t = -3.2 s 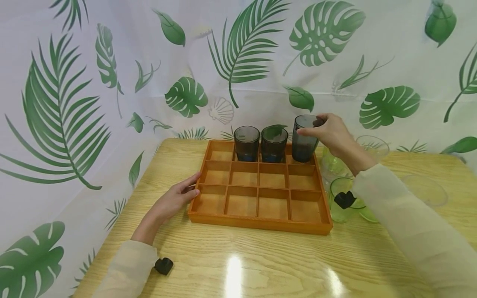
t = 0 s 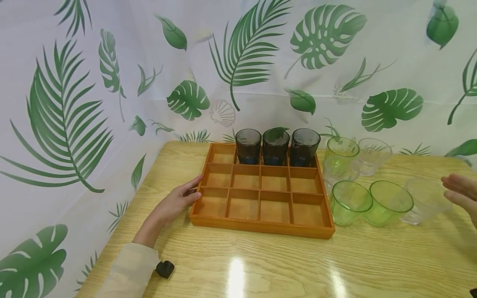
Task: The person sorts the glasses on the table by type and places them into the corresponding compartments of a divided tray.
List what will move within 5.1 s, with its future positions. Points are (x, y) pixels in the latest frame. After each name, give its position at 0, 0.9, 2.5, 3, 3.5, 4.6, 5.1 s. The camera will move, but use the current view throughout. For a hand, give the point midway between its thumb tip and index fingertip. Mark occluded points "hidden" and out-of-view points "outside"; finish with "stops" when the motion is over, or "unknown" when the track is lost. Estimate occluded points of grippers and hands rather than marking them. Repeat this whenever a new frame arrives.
clear glass: (423, 200) (424, 201) hidden hidden (407, 173) (345, 179) (316, 182)

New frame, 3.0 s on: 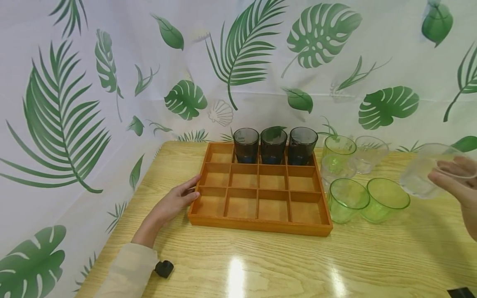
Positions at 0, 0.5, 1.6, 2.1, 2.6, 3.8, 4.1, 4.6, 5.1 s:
clear glass: hidden (403, 170) (342, 176) (313, 180) (288, 184) (245, 191) (243, 179) (244, 167) (244, 165)

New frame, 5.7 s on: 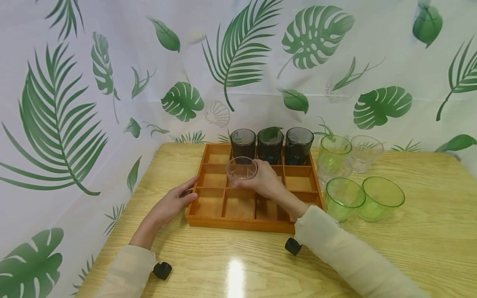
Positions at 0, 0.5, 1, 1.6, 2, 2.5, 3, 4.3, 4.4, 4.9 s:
clear glass: (332, 172) (332, 172) (332, 172) (332, 172) (332, 172) (332, 172) (333, 171) (343, 156) stops
right hand: (248, 173) (255, 166) (284, 156) (325, 151) (343, 151) (338, 158) (332, 161) (343, 146) (347, 143) (345, 142)

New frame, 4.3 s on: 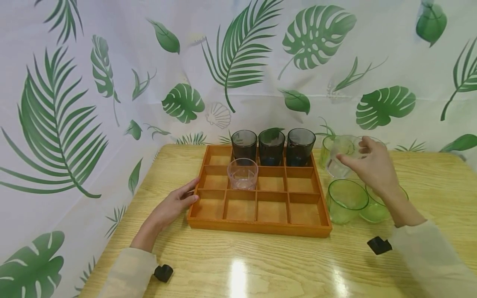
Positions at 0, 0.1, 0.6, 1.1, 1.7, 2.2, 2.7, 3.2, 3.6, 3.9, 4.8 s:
clear glass: (345, 157) (348, 154) (344, 154) (325, 156) (297, 160) (276, 164) (274, 166) (273, 171) stops
right hand: (346, 147) (349, 144) (347, 143) (328, 146) (299, 153) (281, 154) (279, 156) (278, 162) (277, 168) (280, 164) (337, 150)

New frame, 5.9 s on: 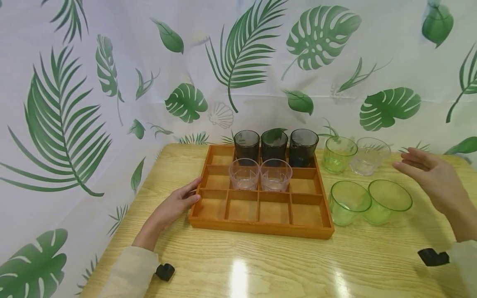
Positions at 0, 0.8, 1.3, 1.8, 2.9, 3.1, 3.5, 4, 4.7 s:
clear glass: (370, 156) (370, 156) (370, 156) (368, 155) (379, 161) (383, 161) (397, 158) (405, 158) (403, 158)
right hand: (394, 156) (387, 155) (382, 152) (374, 150) (382, 151) (390, 150) (404, 148) (413, 148) (410, 148)

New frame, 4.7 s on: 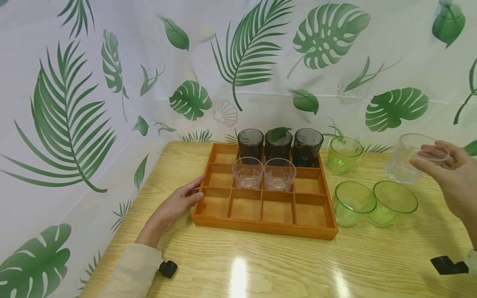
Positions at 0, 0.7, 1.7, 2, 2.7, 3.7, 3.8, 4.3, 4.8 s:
clear glass: (414, 159) (393, 158) (346, 157) (334, 158) (317, 161) (314, 172) (314, 172) (311, 177) (311, 176)
right hand: (417, 149) (397, 149) (350, 148) (339, 149) (323, 151) (316, 162) (316, 162) (315, 171) (325, 164)

